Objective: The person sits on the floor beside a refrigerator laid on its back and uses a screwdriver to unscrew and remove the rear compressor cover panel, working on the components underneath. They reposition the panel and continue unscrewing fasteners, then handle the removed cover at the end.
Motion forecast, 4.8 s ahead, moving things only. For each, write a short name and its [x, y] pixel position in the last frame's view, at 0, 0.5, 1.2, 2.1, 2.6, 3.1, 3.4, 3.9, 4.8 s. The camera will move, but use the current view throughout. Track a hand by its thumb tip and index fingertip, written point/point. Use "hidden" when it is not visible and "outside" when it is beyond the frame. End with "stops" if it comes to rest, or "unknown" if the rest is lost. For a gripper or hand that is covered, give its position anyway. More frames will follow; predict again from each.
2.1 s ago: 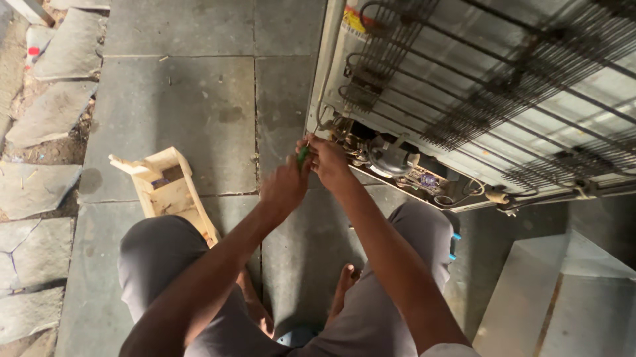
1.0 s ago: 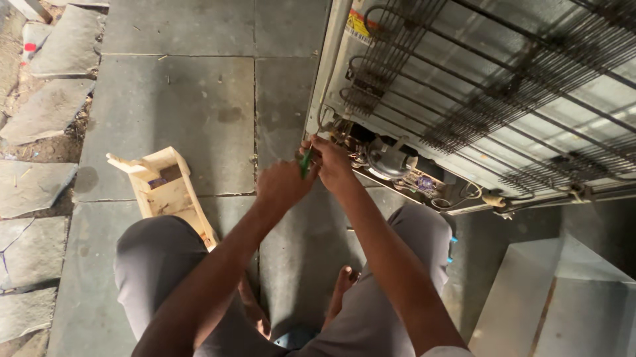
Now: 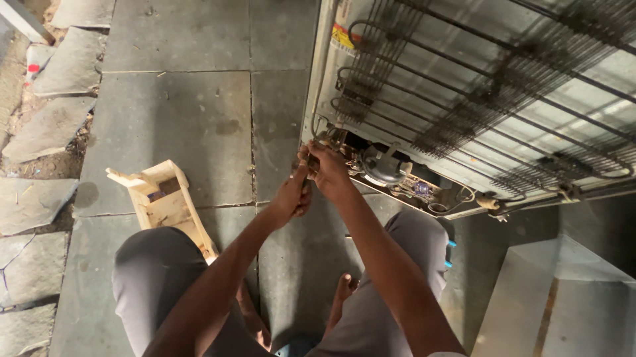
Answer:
green-handled screwdriver: [307, 167] [303, 159] [299, 168] [298, 167] [296, 160] [298, 167] [296, 166] [293, 164] [290, 161]
left hand: [309, 167]/[307, 180] [293, 151]/[298, 178] [299, 162]/[297, 191] [302, 171]/[286, 185] [293, 156]/[289, 184] [304, 176]/[291, 188] [304, 177]/[291, 187] [297, 172]/[287, 180] [292, 165]/[282, 175]
right hand: [306, 133]/[302, 135] [306, 133]/[302, 135] [302, 133]/[295, 137] [298, 132]/[295, 136] [299, 134]/[289, 133] [300, 131]/[291, 134] [299, 130]/[290, 134] [301, 133]/[288, 132] [319, 109]/[311, 104]

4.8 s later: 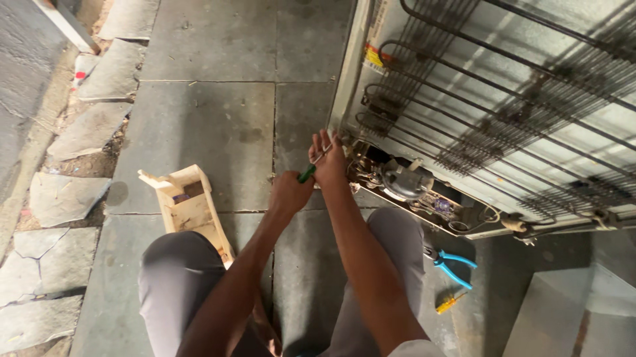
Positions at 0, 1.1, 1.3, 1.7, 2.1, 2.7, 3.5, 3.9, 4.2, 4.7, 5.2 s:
green-handled screwdriver: [310, 171] [218, 166] [202, 173] [191, 185] [172, 192] [155, 181] [281, 173] [309, 186] stops
small metal screw: hidden hidden [248, 240] [236, 242] [227, 243] hidden hidden hidden hidden hidden hidden
left hand: [312, 175]/[302, 184] [221, 182]/[205, 194] [204, 186]/[190, 198] [192, 200]/[183, 206] [173, 207]/[170, 203] [158, 193]/[151, 206] [285, 187]/[271, 193] [296, 215]/[296, 205] [301, 204]/[292, 198] [306, 203]/[297, 196] [306, 203]/[296, 198]
right hand: [341, 121]/[334, 117] [265, 191]/[269, 195] [234, 245]/[239, 238] [223, 248]/[227, 242] [218, 246]/[219, 239] [168, 232]/[174, 218] [299, 142]/[290, 143] [307, 157]/[311, 156] [311, 153]/[321, 137] [307, 153]/[318, 134] [308, 155]/[314, 134]

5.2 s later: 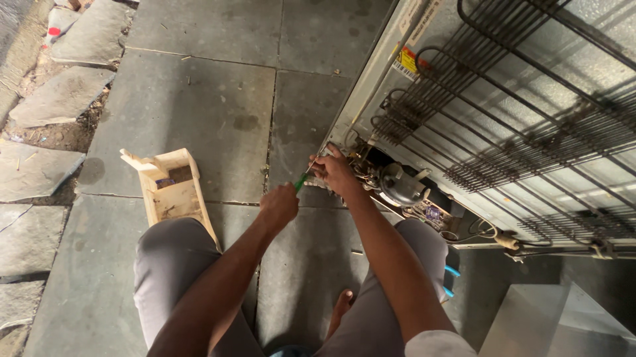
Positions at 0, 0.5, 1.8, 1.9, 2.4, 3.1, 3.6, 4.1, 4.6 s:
green-handled screwdriver: [303, 178] [304, 179] [297, 176] [296, 176] [295, 167] [301, 171] [300, 172] [298, 171] [302, 178]
left hand: [300, 200]/[290, 193] [301, 202]/[290, 194] [290, 192]/[283, 188] [289, 190]/[281, 187] [292, 174]/[283, 175] [294, 166]/[300, 181] [308, 167]/[295, 179] [306, 167]/[296, 176] [298, 164]/[305, 185]
right hand: [310, 151]/[317, 130] [311, 152]/[320, 131] [308, 148]/[317, 130] [308, 147]/[318, 130] [309, 141]/[309, 131] [302, 143]/[298, 142] [298, 141]/[296, 151] [298, 147]/[295, 148] [301, 145]/[301, 155]

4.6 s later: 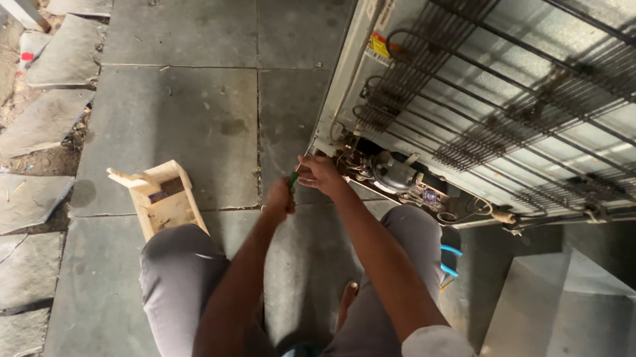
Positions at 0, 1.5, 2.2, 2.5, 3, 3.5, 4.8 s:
left hand: [288, 163]/[298, 183] [297, 159]/[291, 171] [300, 166]/[284, 164] [293, 165]/[288, 164] [303, 161]/[287, 165] [299, 158]/[295, 172] [304, 164]/[292, 169]
right hand: [288, 144]/[289, 154] [297, 181]/[295, 180] [295, 181]/[296, 189] [297, 179]/[300, 191] [300, 183]/[305, 194] stops

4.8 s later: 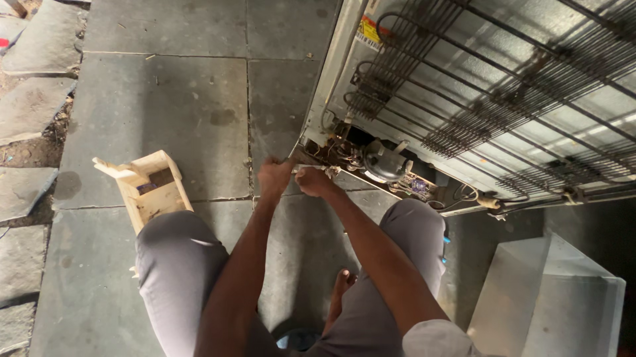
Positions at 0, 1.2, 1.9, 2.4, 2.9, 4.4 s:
green-handled screwdriver: [287, 159] [286, 163] [289, 156] [292, 156] [288, 157] [146, 130]
left hand: [295, 153]/[284, 159] [298, 154]/[284, 157] [294, 154]/[283, 158] [291, 149]/[291, 146] [294, 154]/[282, 144] [143, 135]/[147, 130]
right hand: [288, 174]/[293, 182] [287, 169]/[286, 174] [306, 120]/[294, 120] [304, 118]/[297, 117] [301, 117]/[296, 118] [193, 210]/[198, 203]

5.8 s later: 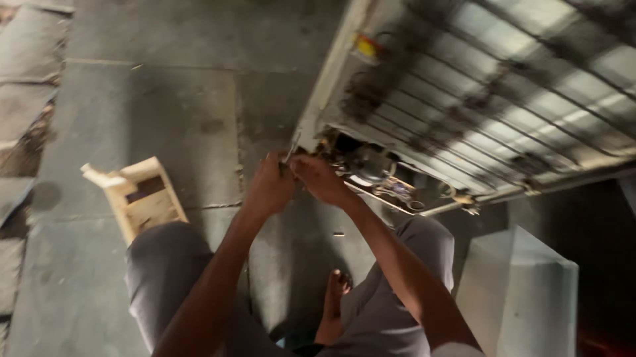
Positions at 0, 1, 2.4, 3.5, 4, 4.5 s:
green-handled screwdriver: [287, 159] [309, 187] [322, 169] [254, 254] [281, 282] [283, 282]
left hand: [292, 169]/[286, 156] [297, 179]/[295, 169] [306, 174]/[309, 165] [282, 260]/[281, 257] [286, 268]/[284, 263] [312, 203]/[307, 201]
right hand: [290, 161]/[284, 170] [302, 169]/[295, 179] [310, 168]/[299, 176] [453, 224]/[450, 212] [397, 272]/[396, 269] [419, 253]/[419, 250]

